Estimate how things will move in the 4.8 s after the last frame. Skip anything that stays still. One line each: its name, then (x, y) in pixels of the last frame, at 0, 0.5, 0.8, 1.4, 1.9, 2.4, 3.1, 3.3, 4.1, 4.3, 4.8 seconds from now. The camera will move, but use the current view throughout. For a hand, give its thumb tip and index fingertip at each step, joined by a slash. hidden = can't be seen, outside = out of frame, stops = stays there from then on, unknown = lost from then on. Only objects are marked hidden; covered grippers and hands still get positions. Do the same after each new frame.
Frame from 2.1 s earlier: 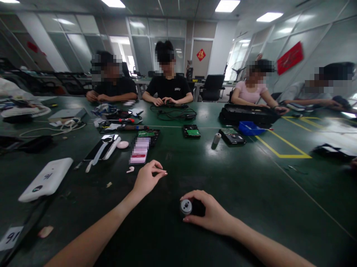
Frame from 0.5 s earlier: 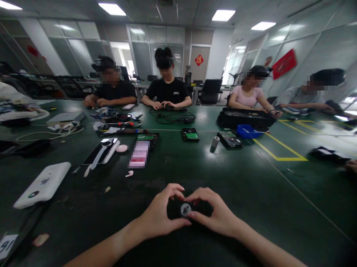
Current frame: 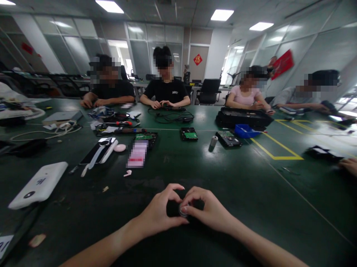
small silver cylindrical motor: (184, 211) (185, 205) (184, 206) (184, 203) stops
tiny dark screw: (197, 203) (208, 199) (213, 197) hidden hidden hidden hidden hidden hidden hidden hidden
left hand: (187, 223)/(185, 190) (184, 218)/(187, 200) (184, 221)/(185, 202) (182, 215)/(188, 197) (184, 218)/(188, 195) (187, 227)/(184, 189) (182, 196)/(178, 191) (168, 179)/(163, 175) (171, 186)/(172, 181) (181, 199)/(182, 195) (184, 204)/(186, 192)
right hand: (182, 211)/(181, 210) (213, 192)/(211, 192) (214, 200)/(212, 194) (186, 199)/(182, 197) (186, 202)/(181, 198) (190, 207)/(182, 198) (185, 216)/(183, 186) (185, 215)/(182, 188) stops

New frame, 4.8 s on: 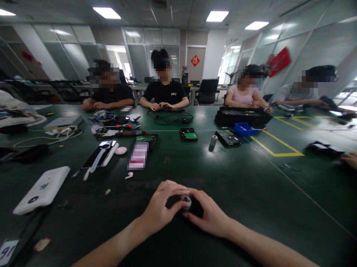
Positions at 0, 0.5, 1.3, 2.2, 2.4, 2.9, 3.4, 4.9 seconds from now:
left hand: (186, 203)/(187, 192) (185, 213)/(186, 190) (184, 212)/(186, 196) (186, 213)/(186, 195) (185, 213)/(185, 196) (186, 214)/(186, 197) (187, 213)/(187, 195) (181, 207)/(184, 189)
right hand: (187, 216)/(183, 190) (195, 209)/(190, 188) (193, 210)/(188, 194) (186, 198)/(185, 199) (186, 197)/(186, 197) (210, 185)/(210, 185) (210, 188)/(208, 185) (187, 204)/(185, 188)

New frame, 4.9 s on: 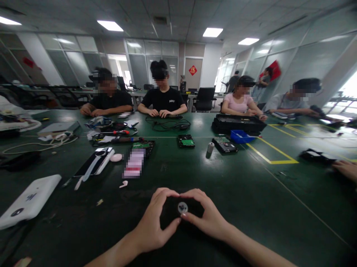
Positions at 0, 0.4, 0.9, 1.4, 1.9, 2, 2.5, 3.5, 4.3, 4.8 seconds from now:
small silver cylindrical motor: (183, 208) (184, 210) (182, 209) (182, 209) (184, 209) (184, 209) (183, 208) (181, 192) (180, 173) (181, 173)
tiny dark screw: (182, 207) (182, 207) (182, 207) (182, 207) (182, 207) (182, 207) (182, 207) hidden (194, 171) (187, 168)
left hand: (177, 219)/(180, 199) (183, 208)/(185, 205) (161, 186)/(161, 182) (158, 191)/(161, 184) (181, 205)/(182, 202) (181, 206)/(183, 202) (181, 215)/(179, 193) (182, 197)/(185, 187) (182, 178)/(183, 168) (181, 179)/(183, 168)
right hand: (183, 215)/(181, 198) (183, 220)/(181, 198) (182, 221)/(180, 203) (182, 221)/(180, 203) (183, 219)/(181, 200) (183, 219)/(181, 201) (193, 216)/(190, 196) (184, 189)/(186, 192) (196, 173)/(198, 174) (197, 173)/(200, 176)

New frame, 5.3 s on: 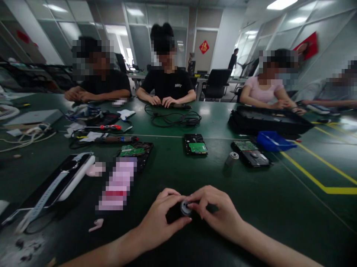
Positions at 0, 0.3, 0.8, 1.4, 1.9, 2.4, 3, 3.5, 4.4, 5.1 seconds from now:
left hand: (188, 220)/(190, 203) (188, 219)/(190, 205) (177, 218)/(187, 197) (189, 204)/(194, 198) (156, 198)/(161, 188) (170, 196)/(172, 193) (191, 227)/(183, 185) (190, 220)/(183, 190) (191, 225)/(183, 193) (191, 224)/(184, 194)
right hand: (195, 208)/(203, 219) (191, 207)/(201, 219) (187, 222)/(185, 200) (188, 221)/(184, 202) (187, 222)/(183, 204) (187, 222)/(183, 204) (193, 223)/(188, 194) (185, 211)/(180, 207) (208, 197)/(204, 196) (188, 209)/(184, 208)

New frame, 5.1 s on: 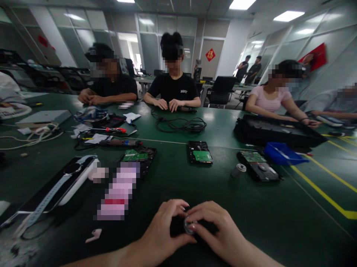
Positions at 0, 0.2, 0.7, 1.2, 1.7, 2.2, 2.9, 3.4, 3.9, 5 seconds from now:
left hand: (193, 242)/(187, 206) (189, 238)/(187, 207) (192, 226)/(192, 219) (159, 210)/(167, 203) (181, 215)/(187, 212) (188, 222)/(188, 221) (189, 236)/(188, 207) (191, 238)/(188, 210) stops
right hand: (191, 226)/(187, 224) (192, 229)/(185, 221) (188, 239)/(185, 217) (188, 242)/(182, 215) (188, 240)/(184, 216) (188, 240)/(184, 218) (195, 228)/(188, 222) (215, 218)/(209, 218) (221, 225)/(216, 222) (189, 226)/(190, 226)

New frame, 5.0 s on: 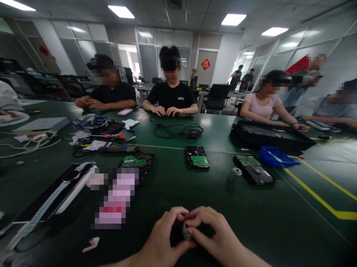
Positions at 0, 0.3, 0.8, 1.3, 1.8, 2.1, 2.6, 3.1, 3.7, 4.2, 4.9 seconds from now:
left hand: (190, 243)/(188, 215) (189, 241)/(188, 215) (181, 235)/(185, 219) (187, 224)/(183, 220) (162, 199)/(167, 203) (163, 202)/(169, 202) (185, 229)/(194, 233) (189, 237)/(190, 204) (189, 239)/(187, 203) (190, 242)/(187, 207) (191, 242)/(188, 209)
right hand: (188, 231)/(189, 231) (188, 229)/(192, 232) (185, 248)/(188, 220) (185, 247)/(185, 224) (184, 246)/(183, 223) (185, 248)/(184, 224) (183, 248)/(185, 225) (190, 248)/(187, 218) (187, 233)/(185, 227) (226, 221)/(219, 214) (190, 230)/(185, 226)

